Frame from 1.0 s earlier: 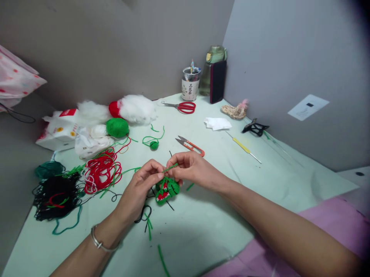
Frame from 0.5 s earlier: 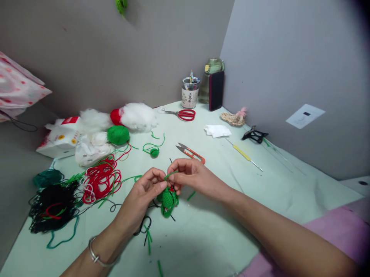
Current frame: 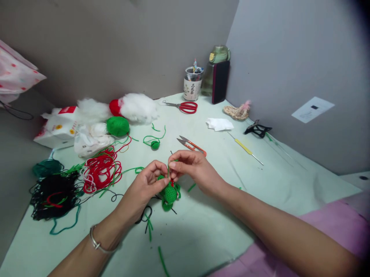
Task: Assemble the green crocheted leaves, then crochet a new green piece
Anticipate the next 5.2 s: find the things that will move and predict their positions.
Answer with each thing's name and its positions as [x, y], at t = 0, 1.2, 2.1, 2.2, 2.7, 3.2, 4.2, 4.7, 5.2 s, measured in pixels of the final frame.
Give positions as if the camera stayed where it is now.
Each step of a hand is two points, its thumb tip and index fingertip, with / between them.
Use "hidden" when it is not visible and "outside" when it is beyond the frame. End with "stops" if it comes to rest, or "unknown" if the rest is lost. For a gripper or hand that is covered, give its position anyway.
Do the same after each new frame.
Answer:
green and red crocheted leaf cluster: [169, 193] [163, 197] [166, 198] [166, 198] [173, 184] [175, 184] [169, 176] [170, 179] [170, 176]
metal yarn needle: hidden [166, 174] [174, 174] [174, 174] [175, 164] [172, 166] hidden hidden hidden
left hand: [172, 177]/[168, 176] [168, 178]/[166, 182] [169, 183]/[166, 186] [170, 181]/[168, 184] [168, 172]/[168, 168] [168, 174]/[166, 174] [160, 168]/[164, 167] [166, 172]/[165, 170] [165, 170]/[165, 167]
right hand: [167, 164]/[169, 168] [166, 162]/[168, 167] [170, 161]/[174, 164] [172, 159]/[175, 162] [177, 152]/[180, 154] stops

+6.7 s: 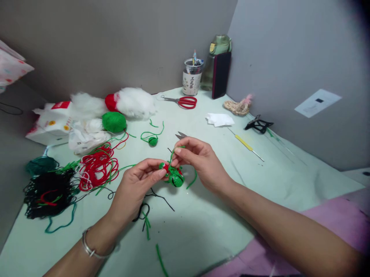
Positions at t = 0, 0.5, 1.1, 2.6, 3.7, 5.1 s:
green and red crocheted leaf cluster: [174, 175] [175, 176] [171, 179] [162, 177] [165, 178] [169, 185]
metal yarn needle: hidden hidden hidden [159, 169] [164, 161] hidden
left hand: [167, 169]/[167, 166] [167, 169]/[168, 165] [166, 168]/[164, 164] [157, 161]/[155, 156] [162, 164]/[162, 159] [170, 174]/[166, 177]
right hand: [173, 149]/[176, 152] [171, 151]/[175, 155] [172, 150]/[175, 153] [165, 178]/[167, 174] [168, 160]/[166, 167] [166, 167]/[169, 175]

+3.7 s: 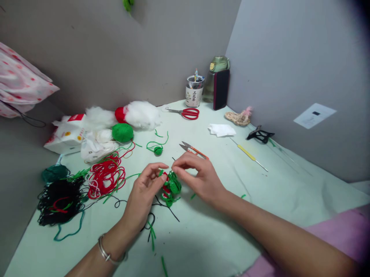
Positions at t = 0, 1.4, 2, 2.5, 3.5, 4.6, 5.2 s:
green and red crocheted leaf cluster: [170, 188] [174, 194] [175, 194] [174, 190] [170, 192] [169, 185] [164, 186]
metal yarn needle: [170, 171] hidden [174, 176] [175, 163] [169, 173] [173, 173] [174, 180]
left hand: [168, 174]/[167, 169] [175, 184]/[171, 187] [178, 184]/[175, 187] [174, 181]/[169, 174] [170, 174]/[171, 178] [166, 172]/[162, 166] [164, 172]/[159, 167]
right hand: [173, 170]/[172, 177] [171, 177]/[174, 184] [170, 167]/[175, 174] [170, 168]/[174, 171] [168, 170]/[172, 176] [179, 174]/[168, 175] [179, 182]/[169, 185]

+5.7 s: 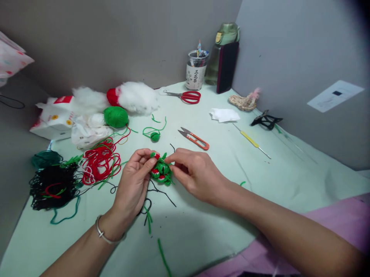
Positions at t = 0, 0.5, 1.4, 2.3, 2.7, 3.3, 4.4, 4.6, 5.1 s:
green and red crocheted leaf cluster: [161, 170] [161, 166] [164, 171] [161, 171] [166, 176] [169, 186] [169, 186] [169, 185] [168, 183]
metal yarn needle: [165, 163] [167, 163] [170, 162] [142, 152] [146, 155] [168, 167] [170, 162] [172, 162] [178, 165]
left hand: [159, 157]/[152, 154] [157, 154]/[149, 153] [162, 157]/[154, 150] [158, 154]/[150, 150] [164, 158]/[156, 153] [174, 167]/[164, 161] [173, 167]/[166, 166] [172, 166]/[168, 166] [168, 163]/[168, 155]
right hand: [174, 167]/[165, 169] [173, 165]/[162, 167] [173, 163]/[166, 168] [162, 163]/[162, 155] [160, 170]/[162, 153] [165, 167]/[171, 168] [169, 155]/[177, 163] [164, 152]/[175, 160] [196, 136]/[191, 138]

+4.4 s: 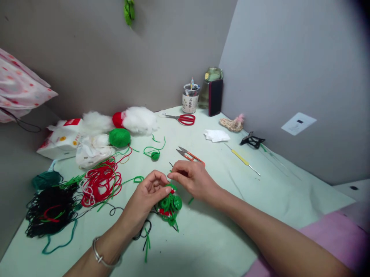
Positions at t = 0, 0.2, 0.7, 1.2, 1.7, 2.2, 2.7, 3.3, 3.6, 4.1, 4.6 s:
green and red crocheted leaf cluster: [169, 205] [170, 204] [169, 204] [166, 201] [168, 204] [168, 203] [166, 191] [172, 188] stops
small round green crocheted piece with yarn tail: [155, 155] [155, 155] [155, 155] [155, 155] [155, 155] [155, 155] [155, 155] [155, 155] [155, 155] [157, 139] [188, 152]
orange thread snips: [191, 156] [191, 156] [189, 152] [179, 172] [178, 181] [184, 165] [205, 146] stops
metal yarn needle: [170, 181] [172, 180] [178, 183] [178, 183] [178, 183] [178, 183] [175, 177] [182, 162] [185, 153] [193, 146] [195, 144]
left hand: [174, 186]/[167, 185] [172, 185]/[168, 185] [168, 182]/[169, 174] [167, 180]/[164, 163] [170, 184]/[167, 164] [166, 180]/[162, 161] [157, 171]/[155, 158] [144, 163]/[144, 159] [153, 156]/[154, 154] [161, 139]/[160, 143] [175, 168]/[176, 174]
right hand: [169, 175]/[177, 181] [166, 172]/[175, 178] [193, 155]/[189, 157] [176, 170]/[180, 179] [175, 176]/[182, 189] [181, 160]/[185, 173] [183, 181]/[182, 185] [185, 166]/[180, 163] [185, 157]/[185, 160] [191, 150]/[191, 154] [193, 149]/[194, 153]

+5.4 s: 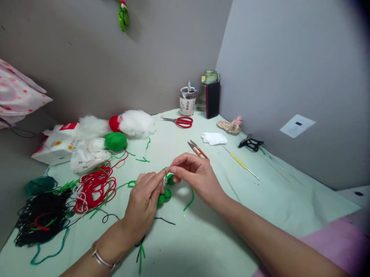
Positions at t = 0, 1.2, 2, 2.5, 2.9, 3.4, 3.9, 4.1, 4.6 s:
small round green crocheted piece with yarn tail: [170, 178] [166, 182] [165, 183] [166, 183] [165, 185] [166, 185] [167, 187] [167, 187] [166, 182]
metal yarn needle: [167, 170] [163, 175] stops
left hand: [162, 182]/[175, 171] [159, 184]/[170, 168] [159, 185]/[170, 165] [160, 184]/[171, 164] [159, 183]/[172, 166] [159, 183]/[172, 165] [159, 183]/[172, 168] [159, 184]/[172, 170] [158, 179]/[163, 174]
right hand: [170, 166]/[174, 168] [168, 176]/[162, 183] [169, 178]/[163, 183] [170, 179]/[166, 187] [170, 179]/[165, 185] [171, 178]/[168, 188] [169, 179]/[169, 187] [168, 179]/[167, 186] [169, 176]/[165, 182]

